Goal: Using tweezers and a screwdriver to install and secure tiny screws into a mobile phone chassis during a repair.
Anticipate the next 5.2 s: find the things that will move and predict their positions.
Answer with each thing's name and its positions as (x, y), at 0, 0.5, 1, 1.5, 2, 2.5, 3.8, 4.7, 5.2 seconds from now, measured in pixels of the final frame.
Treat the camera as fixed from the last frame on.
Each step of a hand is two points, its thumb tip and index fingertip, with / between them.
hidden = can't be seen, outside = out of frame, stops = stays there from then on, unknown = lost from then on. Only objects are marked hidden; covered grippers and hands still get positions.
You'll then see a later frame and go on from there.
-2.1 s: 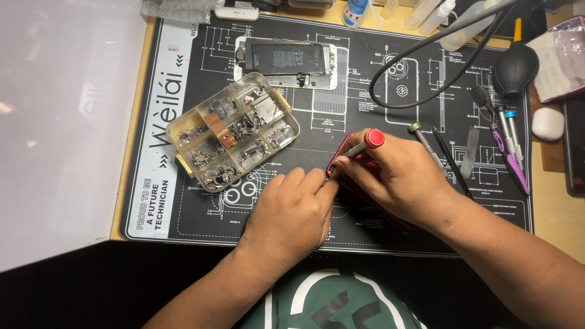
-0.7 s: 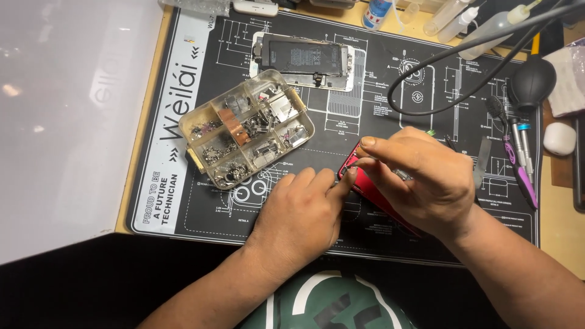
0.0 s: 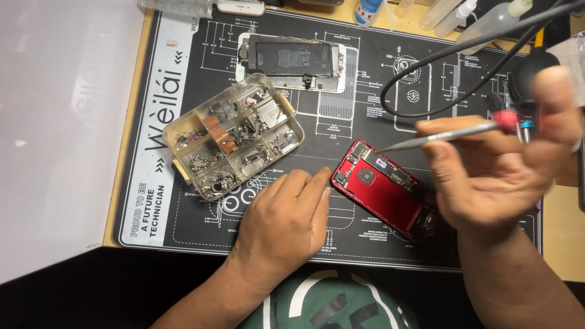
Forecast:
red-capped silver screwdriver: (448, 135) outside (458, 85) (443, 84) outside (414, 191) (397, 198) (401, 188) (391, 184)
left hand: (324, 190)/(329, 170) (343, 197)/(349, 180) (341, 199)/(346, 183) (341, 201)/(345, 185) (338, 203)/(338, 168) (346, 227)/(345, 193) (338, 215)/(338, 211) (319, 198)/(328, 188) (312, 199)/(327, 184)
right hand: (437, 142)/(562, 90) outside (431, 89)/(438, 80) (419, 92)/(423, 85) (547, 87)/(561, 86) (407, 184)/(398, 192) (388, 197)/(382, 197) (376, 190)/(381, 188) (368, 188)/(372, 186)

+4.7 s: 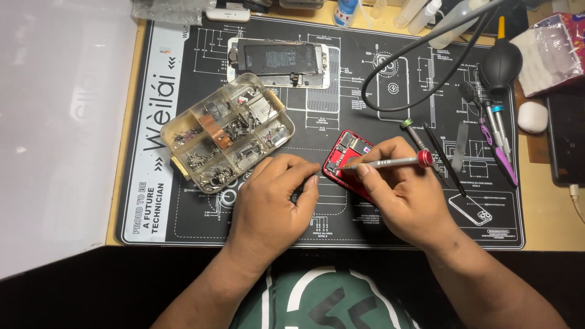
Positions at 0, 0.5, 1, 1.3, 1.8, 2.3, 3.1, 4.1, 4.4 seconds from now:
red-capped silver screwdriver: (386, 164) (376, 162) (355, 157) (350, 157) (344, 151) (340, 151) (343, 154) (347, 152) (347, 150)
right hand: (363, 167)/(368, 166) (356, 167)/(360, 167) (339, 170)/(350, 162) (329, 164)/(340, 159) (328, 163)/(355, 130) (353, 155)/(348, 131) (350, 153)/(350, 133) (349, 151)/(358, 129) (349, 145)/(358, 122)

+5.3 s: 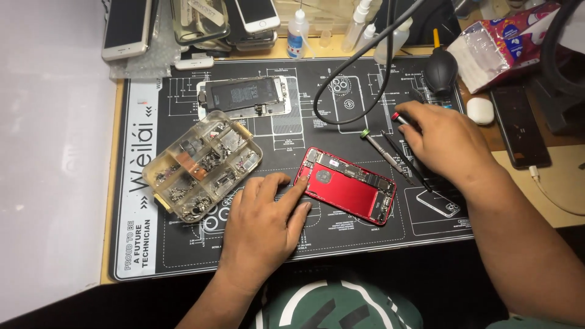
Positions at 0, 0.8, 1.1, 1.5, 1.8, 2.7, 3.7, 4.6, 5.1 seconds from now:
left hand: (307, 205)/(305, 181) (304, 206)/(301, 184) (305, 205)/(301, 185) (302, 206)/(299, 183) (289, 198)/(292, 183) (308, 185)/(307, 185) (292, 198)/(297, 189) (295, 204)/(300, 188) (300, 205)/(305, 189)
right hand: (404, 128)/(400, 109) (354, 104)/(349, 98) (346, 99)/(352, 100) (350, 93)/(359, 89) (376, 149)/(375, 158) (311, 173)/(309, 184) (312, 172)/(318, 182) stops

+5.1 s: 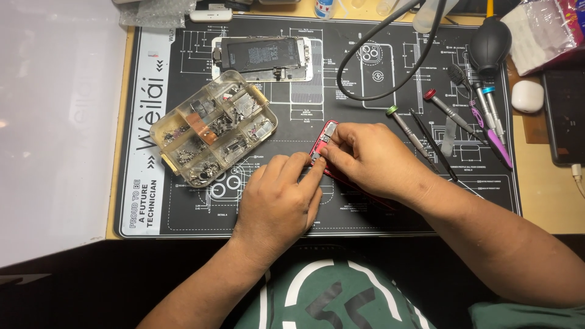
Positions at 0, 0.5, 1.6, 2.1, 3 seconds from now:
red-capped silver screwdriver: (452, 115) (452, 115) (452, 115) (452, 115) (467, 112)
right hand: (328, 149)/(335, 157) (360, 133)/(371, 145) (435, 127)/(437, 127) (431, 138)/(431, 136) (477, 123)/(473, 131)

